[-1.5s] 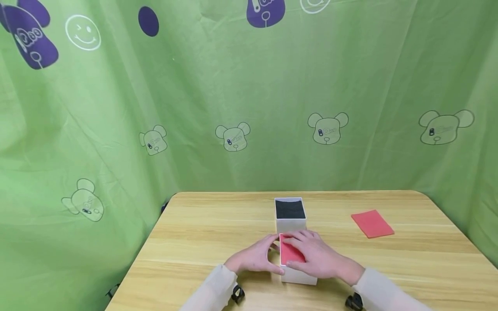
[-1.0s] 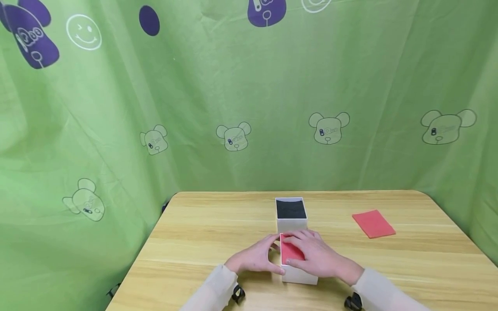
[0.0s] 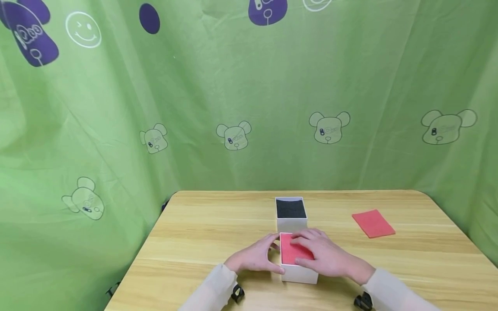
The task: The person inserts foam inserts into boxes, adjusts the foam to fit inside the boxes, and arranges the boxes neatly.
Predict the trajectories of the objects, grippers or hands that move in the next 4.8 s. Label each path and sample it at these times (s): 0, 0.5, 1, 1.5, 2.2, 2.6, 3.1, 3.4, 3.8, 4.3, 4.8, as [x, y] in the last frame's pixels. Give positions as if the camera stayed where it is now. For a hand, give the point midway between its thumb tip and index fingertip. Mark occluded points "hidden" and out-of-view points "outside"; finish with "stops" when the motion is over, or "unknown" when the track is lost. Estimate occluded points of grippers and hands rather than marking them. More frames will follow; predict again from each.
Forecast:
right hand: [303, 249] [312, 246] [312, 248] [314, 249] [315, 252] [317, 251] [318, 252] [318, 252] [319, 253] [323, 256] [322, 257]

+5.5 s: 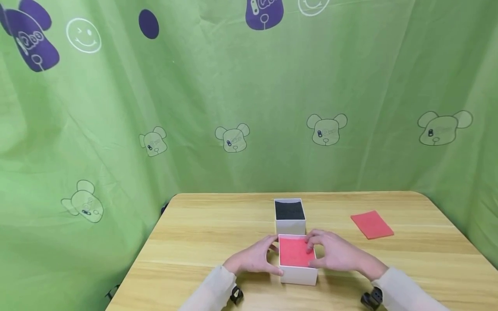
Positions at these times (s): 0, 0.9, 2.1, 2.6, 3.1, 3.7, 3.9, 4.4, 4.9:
red foam sheet: [372, 225] [362, 223] [367, 223] [366, 225] [364, 226] [353, 226] [348, 224] [338, 227] [324, 233]
right hand: [319, 257] [363, 223] [374, 226] [376, 226] [373, 228] [361, 226] [357, 226] [347, 229] [334, 235]

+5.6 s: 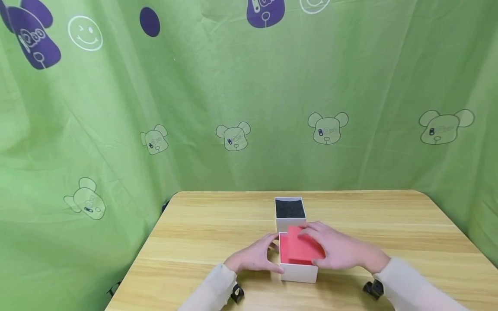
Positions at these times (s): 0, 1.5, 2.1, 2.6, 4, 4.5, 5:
red foam sheet: [305, 244] [296, 249] stops
right hand: [315, 245] [304, 250] [300, 249] [306, 248] [319, 247] [317, 250] [322, 255]

